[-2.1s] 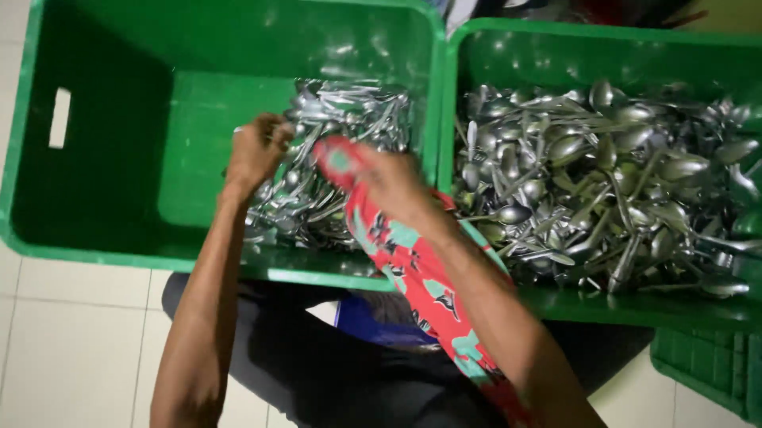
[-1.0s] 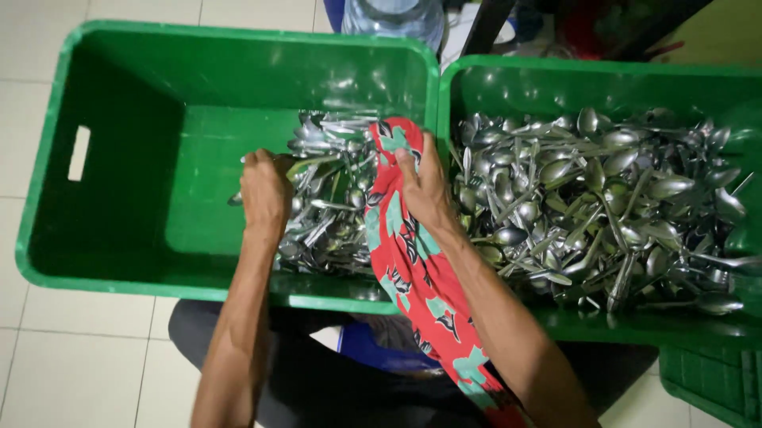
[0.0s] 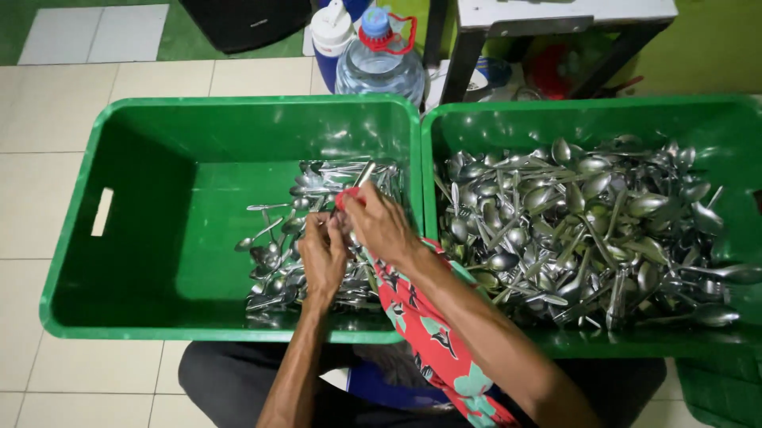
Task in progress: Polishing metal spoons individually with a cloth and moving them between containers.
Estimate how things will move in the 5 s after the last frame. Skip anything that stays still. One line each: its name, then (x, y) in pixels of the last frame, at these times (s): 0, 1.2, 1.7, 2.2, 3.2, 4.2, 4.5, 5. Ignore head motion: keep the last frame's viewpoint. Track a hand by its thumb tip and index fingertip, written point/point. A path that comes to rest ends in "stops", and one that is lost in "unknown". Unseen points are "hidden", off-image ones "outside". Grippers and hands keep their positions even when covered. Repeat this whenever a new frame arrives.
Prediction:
metal spoon: (351, 190) (320, 218) (298, 218) (339, 226) (343, 187) (358, 212) (363, 208) (345, 199)
left hand: (334, 222)/(336, 220) (316, 221)/(322, 220) (251, 212)/(256, 215) (343, 210)/(342, 217) (353, 215)/(347, 203) (357, 220)/(365, 219) (356, 219)/(367, 225) (337, 212)/(350, 218)
right hand: (348, 211)/(343, 205) (340, 223)/(335, 202) (356, 239)/(357, 232) (350, 229)/(343, 212) (359, 213)/(357, 210) (362, 213)/(362, 208) (376, 202)/(378, 200) (378, 197)/(376, 182)

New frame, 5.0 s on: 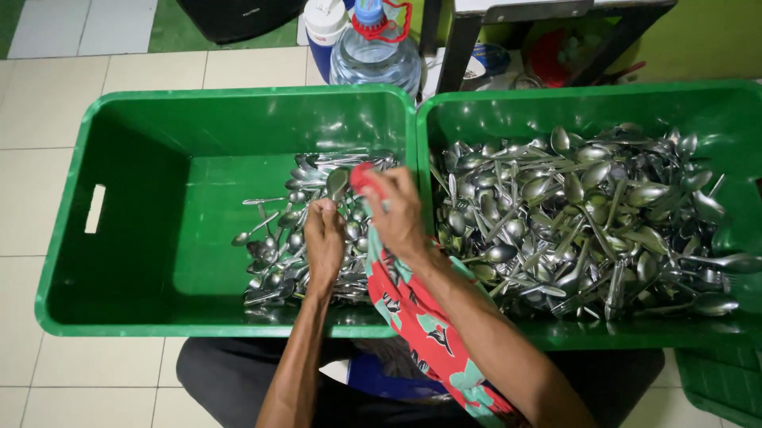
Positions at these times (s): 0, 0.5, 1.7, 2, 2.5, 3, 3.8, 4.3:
metal spoon: (335, 193) (346, 197) (360, 203) (339, 204) (328, 196) (314, 221) (334, 192) (320, 198)
left hand: (327, 206)/(340, 212) (351, 213)/(353, 224) (341, 169)/(369, 166) (328, 175)/(350, 163) (312, 179)/(334, 168) (289, 182)/(304, 177) (328, 183)/(338, 194) (294, 190)/(308, 198)
right hand: (368, 190)/(366, 175) (347, 205)/(340, 196) (373, 179)/(374, 174) (387, 172)/(381, 167) (333, 220)/(333, 222) (336, 247)/(341, 257) (349, 194)/(346, 178) (351, 203)/(339, 180)

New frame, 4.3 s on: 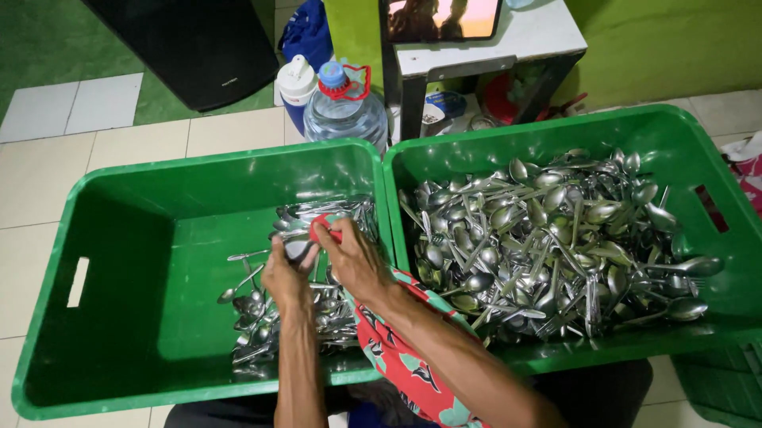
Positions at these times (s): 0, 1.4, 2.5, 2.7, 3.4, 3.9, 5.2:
red floral cloth: (407, 359) (401, 357) (401, 355) (400, 356) (404, 360) (393, 343) (414, 361)
metal spoon: (300, 246) (319, 245) (319, 245) (316, 245) (316, 247) (308, 257) (593, 158)
left hand: (276, 240)/(290, 247) (333, 239)/(337, 213) (301, 232)/(318, 210) (288, 235)/(316, 218) (300, 227)/(326, 215) (274, 230)/(310, 211) (321, 241)/(325, 251)
right hand: (329, 249)/(316, 228) (330, 242)/(323, 234) (334, 245)/(332, 246) (317, 258)/(319, 254) (323, 264)/(324, 263) (321, 242)/(328, 224) (333, 315)/(329, 301)

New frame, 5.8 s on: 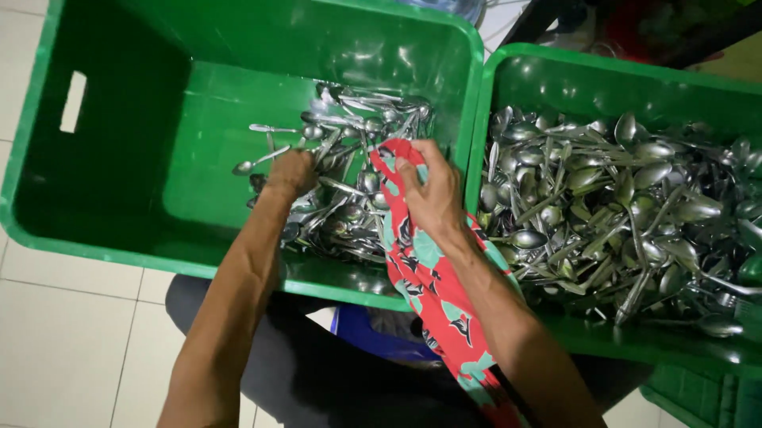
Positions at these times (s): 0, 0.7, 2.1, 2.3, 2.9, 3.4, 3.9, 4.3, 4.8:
red floral cloth: (438, 285) (453, 306) (437, 283) (435, 272) (450, 286) (456, 279) (468, 278) (470, 277) (464, 280)
metal spoon: hidden hidden (320, 136) (321, 133) (336, 139) (351, 139) (374, 151) (350, 136) (361, 134)
left hand: (313, 170)/(307, 170) (327, 197)/(319, 197) (359, 178)/(346, 192) (345, 180)/(334, 189) (368, 178)/(350, 192) (382, 191)/(365, 192) (390, 189)/(382, 199) (378, 173)/(363, 184) (401, 186)/(378, 197)
right hand: (396, 164)/(403, 146) (404, 173)/(403, 159) (396, 193)/(401, 163) (439, 164)/(443, 144) (411, 178)/(399, 170) (437, 164)/(435, 164) (461, 163)/(461, 159) (452, 181)/(452, 171) (437, 173)/(436, 148)

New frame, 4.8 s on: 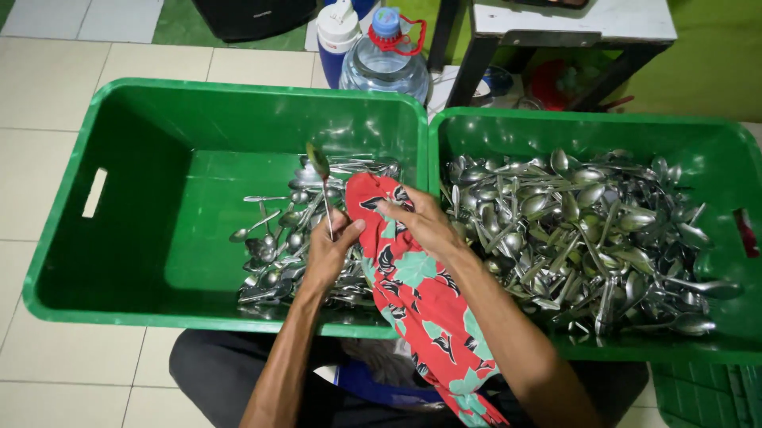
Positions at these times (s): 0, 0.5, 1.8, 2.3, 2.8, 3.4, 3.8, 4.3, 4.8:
red floral cloth: (423, 297) (420, 292) (412, 307) (420, 320) (424, 324) (408, 315) (406, 311) (415, 330) (400, 313)
metal spoon: (324, 184) (345, 195) (374, 207) (374, 221) (356, 222) (366, 193) (360, 177) (363, 175) (339, 169)
left hand: (361, 223)/(343, 234) (337, 221)/(351, 229) (358, 233)/(366, 243) (363, 243)/(361, 252) (353, 246)/(352, 244) (356, 228)/(362, 232) (345, 227)/(353, 252) (337, 225)/(342, 242) (325, 222)/(343, 237)
right hand: (386, 207)/(384, 188) (395, 174)/(404, 149) (395, 187)/(388, 176) (401, 185)/(395, 175) (364, 209)/(357, 205) (373, 192)/(379, 189) (374, 190)/(369, 188) (350, 219)/(343, 200) (396, 189)/(386, 189)

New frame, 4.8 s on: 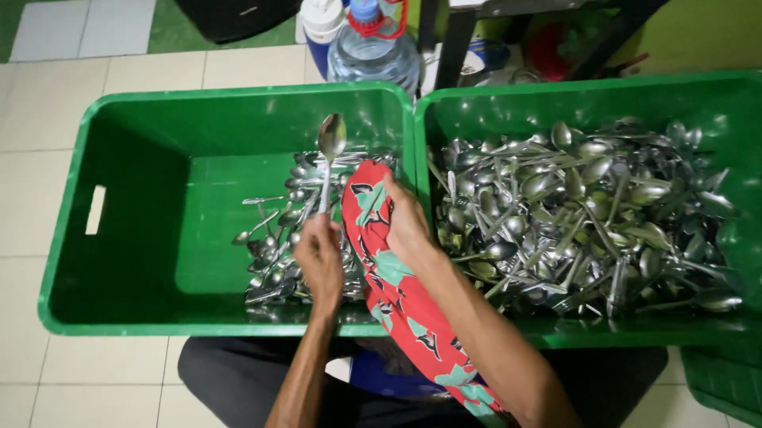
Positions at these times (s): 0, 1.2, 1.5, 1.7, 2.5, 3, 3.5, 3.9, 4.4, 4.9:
red floral cloth: (407, 303) (412, 322) (408, 324) (410, 327) (425, 323) (420, 327) (423, 321) (429, 332) (407, 312) (417, 312)
metal spoon: (329, 164) (323, 211) (321, 214) (313, 222) (328, 202) (318, 206) (317, 200) (302, 224) (298, 184) (351, 207)
left hand: (320, 218)/(341, 232) (298, 183)/(320, 168) (285, 171)/(313, 190) (266, 173)/(299, 175) (311, 171)/(339, 162) (273, 166)/(301, 168) (307, 170)/(316, 172) (268, 198)/(276, 196) (290, 195)/(310, 192) (351, 224)/(362, 247)
right hand: (392, 178)/(383, 179) (329, 244)/(340, 260) (328, 239)/(344, 262) (326, 247)/(353, 260) (340, 234)/(322, 217) (345, 242)/(350, 233) (350, 213)/(344, 190) (345, 253)/(338, 237) (382, 199)/(373, 192) (360, 203)/(347, 183)

